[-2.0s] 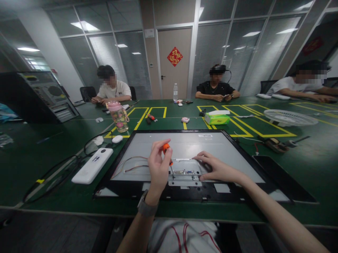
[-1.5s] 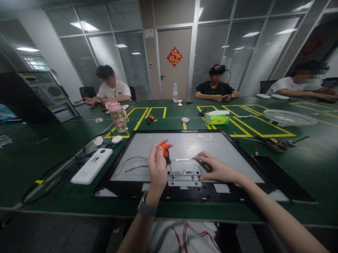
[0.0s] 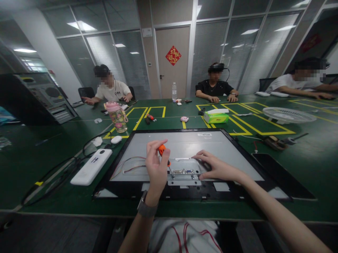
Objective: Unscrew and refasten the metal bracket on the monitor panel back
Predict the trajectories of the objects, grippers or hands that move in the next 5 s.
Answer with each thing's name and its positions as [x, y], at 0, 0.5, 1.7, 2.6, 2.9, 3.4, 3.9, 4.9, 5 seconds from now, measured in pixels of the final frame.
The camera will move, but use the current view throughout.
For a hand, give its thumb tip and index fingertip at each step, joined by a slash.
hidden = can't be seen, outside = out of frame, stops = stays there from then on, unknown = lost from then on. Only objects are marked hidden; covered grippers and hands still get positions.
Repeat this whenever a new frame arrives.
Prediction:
left hand: [166, 148]/[167, 142] [161, 147]/[165, 138] [161, 146]/[166, 139] [169, 148]/[167, 139] [167, 147]/[165, 136] [166, 146]/[167, 137] [159, 145]/[165, 135] [158, 145]/[160, 133] [164, 145]/[165, 136]

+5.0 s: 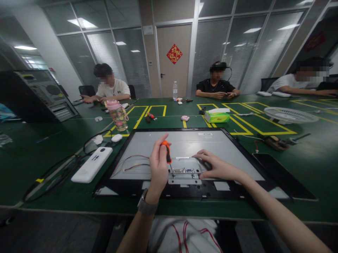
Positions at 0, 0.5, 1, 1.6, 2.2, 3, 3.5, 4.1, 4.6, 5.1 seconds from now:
orange and black screwdriver: [167, 155] [176, 150] [191, 153] [169, 147] [171, 149] [160, 149] [164, 151] [168, 155] stops
left hand: [165, 144]/[166, 135] [171, 146]/[167, 131] [187, 158]/[190, 159] [176, 150]/[167, 139] [177, 152]/[170, 143] [164, 147]/[155, 137] [169, 148]/[162, 139] [166, 150]/[167, 143] [162, 146]/[169, 142] [162, 146]/[167, 141]

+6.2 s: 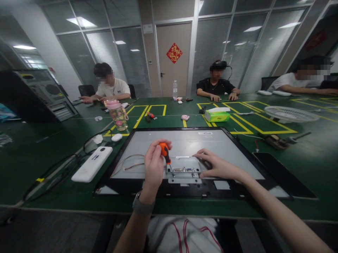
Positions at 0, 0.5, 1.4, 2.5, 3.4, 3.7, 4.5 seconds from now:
left hand: [160, 145]/[165, 143] [164, 147]/[163, 144] [158, 145]/[163, 140] [170, 148]/[165, 139] [160, 147]/[162, 139] [172, 151]/[169, 140] [168, 149]/[162, 142]

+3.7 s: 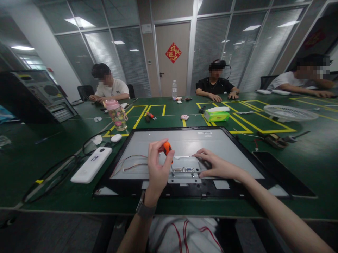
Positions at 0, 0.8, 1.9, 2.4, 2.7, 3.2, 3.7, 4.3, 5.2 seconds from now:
orange and black screwdriver: [168, 153] [161, 155] [164, 154] [165, 154] [163, 154] [163, 154] [176, 157] [185, 155] [187, 156]
left hand: [171, 151]/[168, 140] [167, 149]/[161, 142] [167, 149]/[165, 141] [163, 147]/[163, 139] [165, 150]/[163, 140] [164, 151]/[155, 141] [180, 153]/[168, 146] [187, 156]/[182, 145] [187, 147]/[191, 145]

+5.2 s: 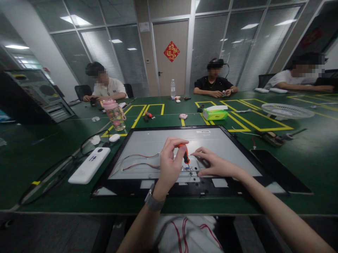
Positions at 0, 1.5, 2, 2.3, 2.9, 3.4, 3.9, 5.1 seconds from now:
left hand: [185, 146]/[189, 144] [181, 147]/[185, 137] [188, 149]/[188, 141] [184, 148]/[188, 140] [178, 146]/[185, 139] [179, 145]/[186, 140] [183, 147]/[186, 141] [183, 146]/[182, 140]

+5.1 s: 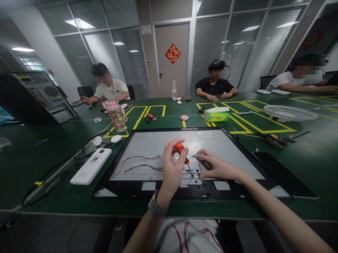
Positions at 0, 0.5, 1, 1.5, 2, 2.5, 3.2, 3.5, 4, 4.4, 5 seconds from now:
left hand: [185, 148]/[184, 141] [177, 147]/[182, 139] [178, 148]/[180, 139] [182, 154]/[185, 147] [181, 153]/[184, 145] [184, 152]/[185, 144] [184, 152]/[185, 145] [183, 153]/[186, 147] [180, 151]/[185, 143] [179, 149]/[182, 140] [177, 150]/[182, 144]

